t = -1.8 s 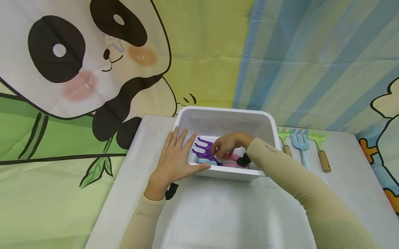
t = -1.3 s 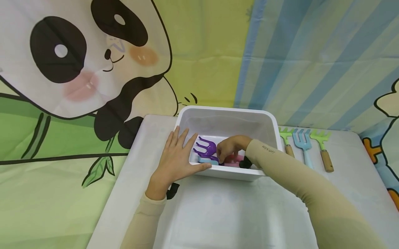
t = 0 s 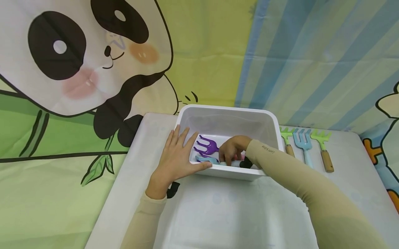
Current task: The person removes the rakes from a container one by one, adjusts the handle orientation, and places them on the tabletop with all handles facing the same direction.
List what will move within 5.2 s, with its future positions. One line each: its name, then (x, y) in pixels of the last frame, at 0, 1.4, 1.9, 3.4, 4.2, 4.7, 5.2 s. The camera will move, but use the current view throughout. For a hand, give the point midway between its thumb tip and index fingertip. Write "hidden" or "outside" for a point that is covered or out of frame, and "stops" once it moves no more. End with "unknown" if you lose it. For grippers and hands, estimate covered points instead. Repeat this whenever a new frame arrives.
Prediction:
light blue hand rake: (222, 163) (229, 144) (242, 134) (311, 168) (305, 193) stops
right hand: (226, 167) (232, 147) (243, 139) (308, 175) (303, 200) stops

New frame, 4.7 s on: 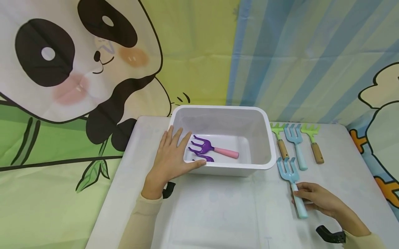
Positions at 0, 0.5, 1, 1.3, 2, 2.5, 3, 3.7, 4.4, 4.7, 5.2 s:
right hand: (294, 192) (295, 190) (295, 190) (296, 188) (294, 154) (266, 132) (233, 127) (206, 138) (209, 155) (213, 163) (215, 168)

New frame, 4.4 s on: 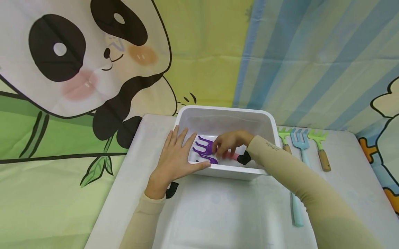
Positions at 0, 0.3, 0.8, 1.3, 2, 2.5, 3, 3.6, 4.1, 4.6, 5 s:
purple rake with pink handle: (215, 163) (215, 163) (215, 163) (219, 165) (221, 165) (220, 162) (219, 150) (229, 139) (242, 132) (259, 130) (282, 135)
right hand: (214, 157) (217, 165) (219, 171) (220, 172) (224, 171) (220, 163) (218, 152) (229, 141) (241, 133) (258, 132) (280, 137)

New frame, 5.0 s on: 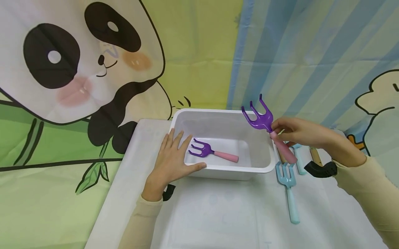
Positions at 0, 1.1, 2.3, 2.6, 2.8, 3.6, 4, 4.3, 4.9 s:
purple rake with pink handle: (272, 133) (314, 181) (315, 201) (317, 200) (318, 200) (316, 204) stops
right hand: (271, 136) (311, 183) (314, 204) (316, 203) (317, 202) (317, 180) (307, 156) (290, 142) (246, 127)

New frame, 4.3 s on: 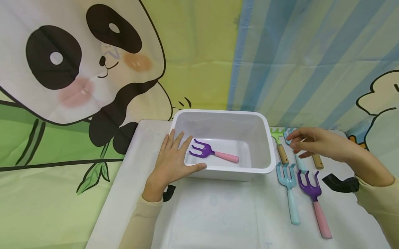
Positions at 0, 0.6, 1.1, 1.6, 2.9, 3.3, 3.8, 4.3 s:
purple rake with pink handle: (214, 154) (214, 154) (214, 154) (214, 154) (215, 152) (215, 152) (216, 150) (216, 145)
right hand: (289, 143) (245, 128) (223, 132) (215, 141) (219, 155) (216, 155) (219, 154) (218, 148)

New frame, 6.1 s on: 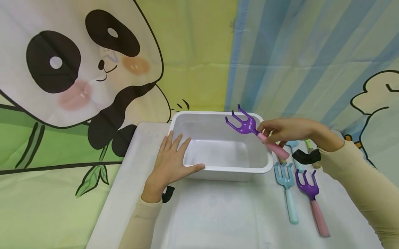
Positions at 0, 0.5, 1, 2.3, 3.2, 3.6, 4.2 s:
purple rake with pink handle: (258, 134) (284, 142) (306, 157) (339, 198) (336, 201) stops
right hand: (261, 140) (288, 149) (310, 160) (340, 205) (338, 209) (339, 208) (337, 204)

